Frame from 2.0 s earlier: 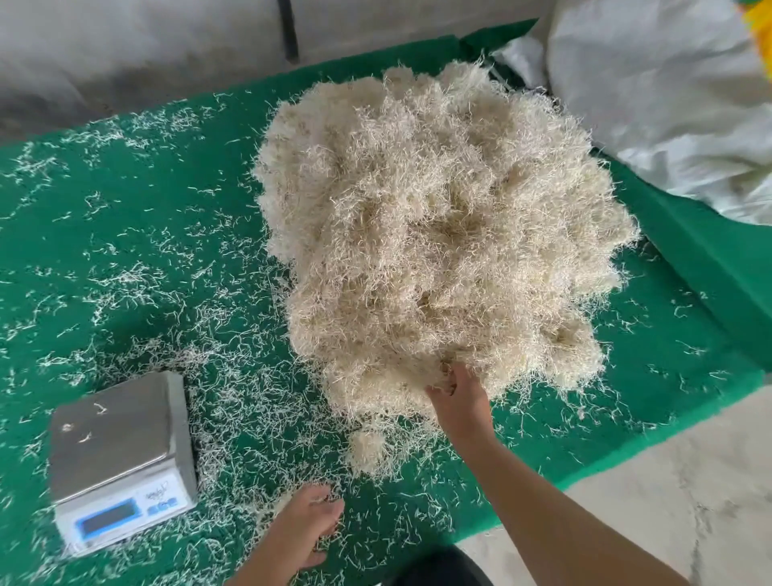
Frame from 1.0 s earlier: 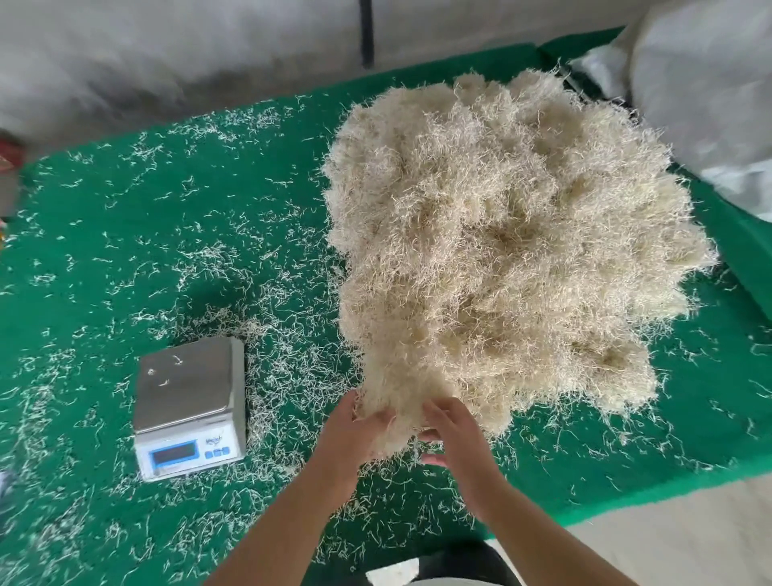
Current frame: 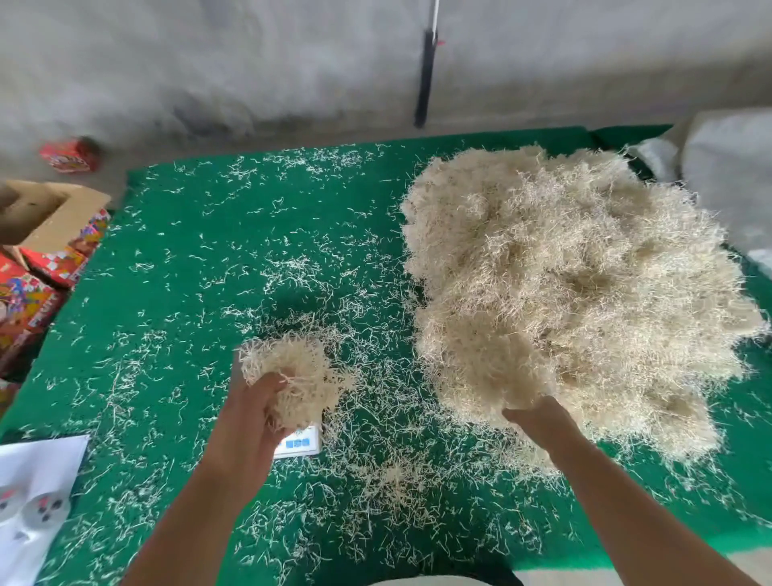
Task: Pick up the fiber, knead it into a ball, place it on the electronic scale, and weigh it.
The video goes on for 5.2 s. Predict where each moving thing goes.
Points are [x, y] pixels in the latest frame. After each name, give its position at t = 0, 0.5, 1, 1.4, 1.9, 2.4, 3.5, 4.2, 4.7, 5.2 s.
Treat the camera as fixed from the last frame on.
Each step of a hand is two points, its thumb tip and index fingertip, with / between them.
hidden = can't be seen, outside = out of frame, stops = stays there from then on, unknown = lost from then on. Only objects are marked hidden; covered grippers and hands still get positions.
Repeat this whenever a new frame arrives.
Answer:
ball of pale fiber: [293, 378] [307, 369] [348, 430] [284, 451] [197, 523] [234, 417] [289, 319] [267, 361] [272, 361] [276, 363]
left hand: [282, 384]/[287, 379] [321, 373]/[344, 377] [326, 462]/[327, 405] [263, 448]/[271, 462] [176, 484]/[196, 485] [93, 517]/[123, 503] outside [252, 486]/[248, 435] [217, 542]/[232, 489] [196, 563]/[200, 533]
right hand: [506, 413]/[529, 417] [311, 353]/[298, 364] [355, 422]/[338, 425] [271, 455]/[239, 463] [159, 516]/[172, 522] [221, 421]/[234, 405] [288, 326]/[302, 306] [261, 371]/[279, 343] [269, 378]/[277, 343] [301, 382]/[312, 348]

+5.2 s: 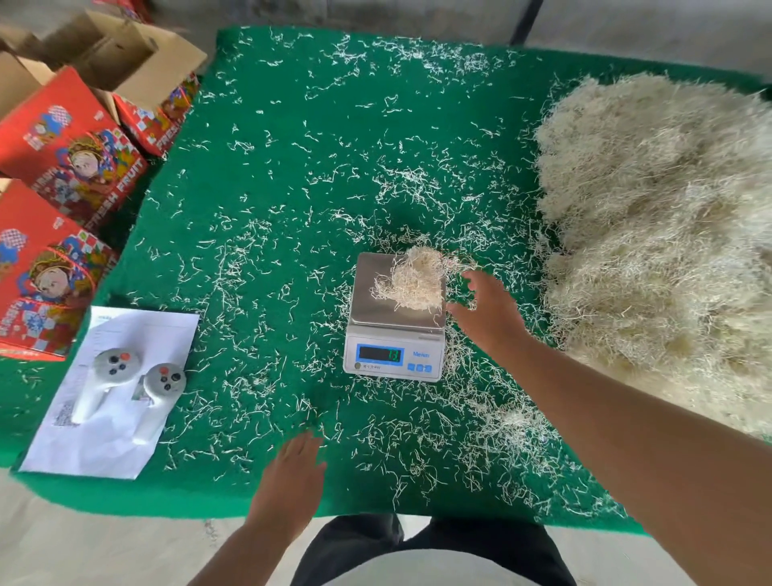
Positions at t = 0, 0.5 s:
left hand: [319, 458]/[317, 431] [327, 472]/[321, 445]
right hand: [452, 306]/[466, 273] [519, 369]/[528, 343]

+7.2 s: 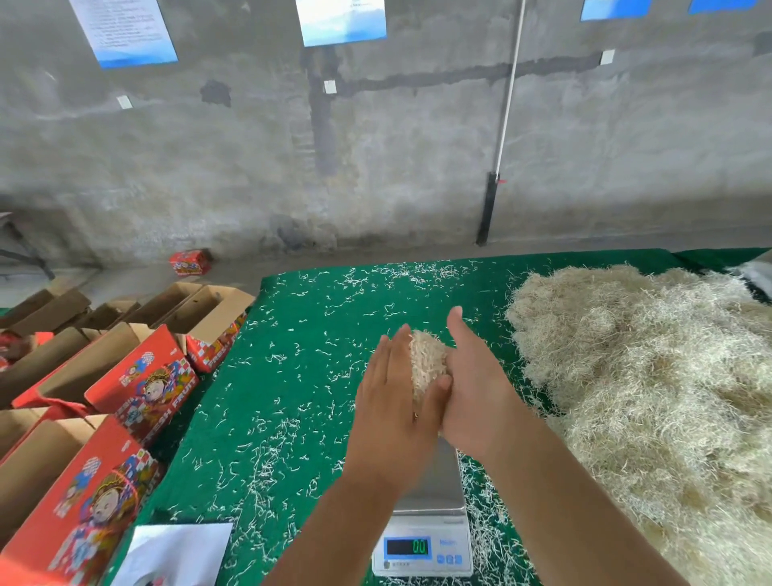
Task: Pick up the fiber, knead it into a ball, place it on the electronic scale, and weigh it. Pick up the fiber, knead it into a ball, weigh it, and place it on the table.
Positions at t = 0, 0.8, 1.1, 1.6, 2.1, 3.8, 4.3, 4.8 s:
ball of pale fiber: [426, 365] [256, 459] [232, 439] [420, 466] [418, 459] [219, 469] hidden hidden
left hand: [444, 374]/[413, 328] [264, 468]/[241, 464] [239, 448]/[220, 444] [414, 480]/[415, 450] [383, 495]/[374, 454] [231, 481]/[203, 468] [316, 510]/[308, 493] [519, 526]/[517, 512]
right hand: [442, 309]/[411, 326] [449, 528]/[447, 548] [461, 566]/[452, 566] [488, 539]/[478, 546] [497, 519]/[487, 522] [512, 553]/[507, 566] [608, 496]/[645, 462] [630, 517]/[632, 495]

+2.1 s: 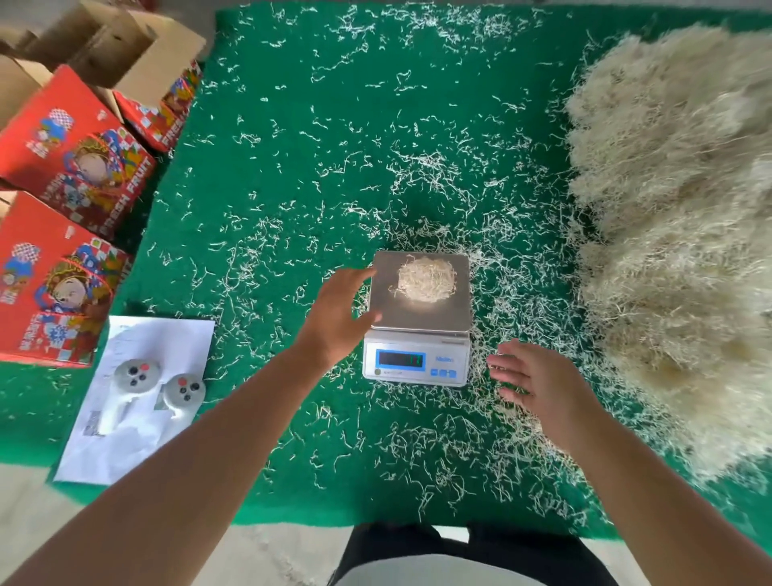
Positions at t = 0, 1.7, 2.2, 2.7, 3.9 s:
ball of pale fiber: [426, 279] [187, 266] hidden hidden [201, 271]
left hand: [379, 313]/[371, 268] [206, 279]/[168, 263] [306, 313]/[296, 297] [542, 364]/[542, 349] [616, 419]/[613, 362]
right hand: [514, 353]/[498, 351] [514, 376]/[505, 385] [641, 335]/[706, 306] [660, 358]/[672, 337] [610, 347]/[580, 346]

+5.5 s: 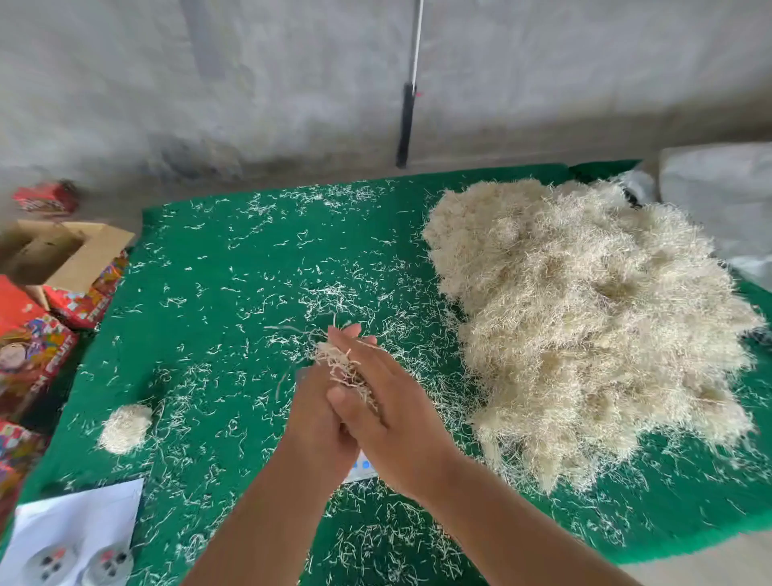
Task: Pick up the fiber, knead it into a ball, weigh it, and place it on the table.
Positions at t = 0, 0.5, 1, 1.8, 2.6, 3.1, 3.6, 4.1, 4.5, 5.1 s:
ball of pale fiber: [345, 370] [427, 276] [490, 286] [513, 203] [548, 168] [524, 199] [504, 224] [446, 245] [396, 305] [346, 383]
left hand: [350, 367]/[373, 352] [454, 274]/[444, 251] [539, 246]/[505, 270] [612, 175]/[561, 141] [631, 104]/[567, 87] [568, 149]/[509, 221] [556, 144]/[510, 84] [432, 259]/[471, 209] [377, 316]/[372, 288] [279, 579]/[278, 550]
right hand: [332, 385]/[329, 332] [421, 266]/[409, 288] [471, 268]/[412, 289] [535, 64]/[372, 144] [580, 83]/[466, 93] [563, 122]/[418, 166] [482, 215]/[450, 211] [476, 222]/[461, 178] [405, 306]/[409, 273] [350, 384]/[359, 369]

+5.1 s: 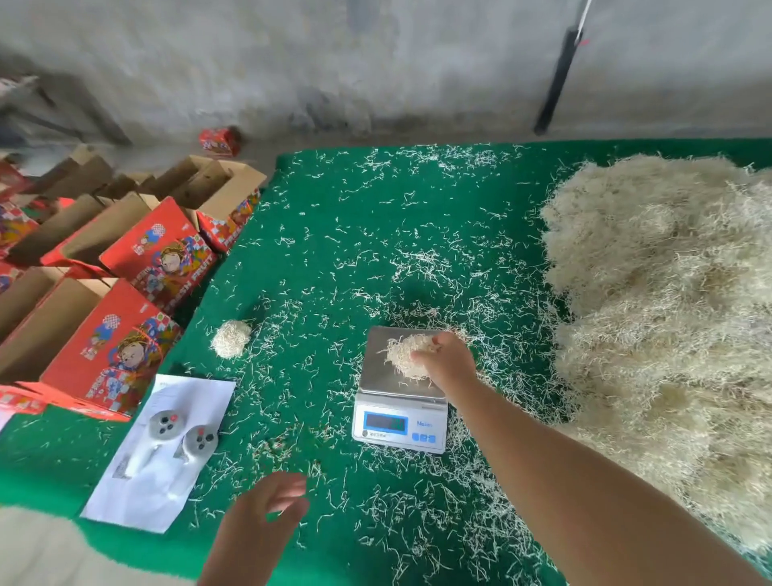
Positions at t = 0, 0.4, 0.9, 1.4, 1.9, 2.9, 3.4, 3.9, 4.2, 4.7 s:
loose tuft of pale fiber: hidden hidden [544, 487] [451, 509] [462, 503] [364, 483] [393, 463] [433, 435] [458, 406] [463, 392]
left hand: [305, 512]/[309, 487] [262, 547]/[270, 526] [329, 531]/[340, 520] [432, 536]/[424, 470] [451, 507]/[463, 491] [379, 463]/[371, 493] unknown
right hand: [414, 357]/[427, 345] [431, 353]/[453, 341] [560, 489]/[553, 476] [457, 527]/[440, 515] [471, 530]/[471, 500] [632, 472]/[622, 464] [627, 479]/[628, 434] [470, 486]/[477, 390] [538, 411]/[470, 405] [501, 424]/[446, 427]

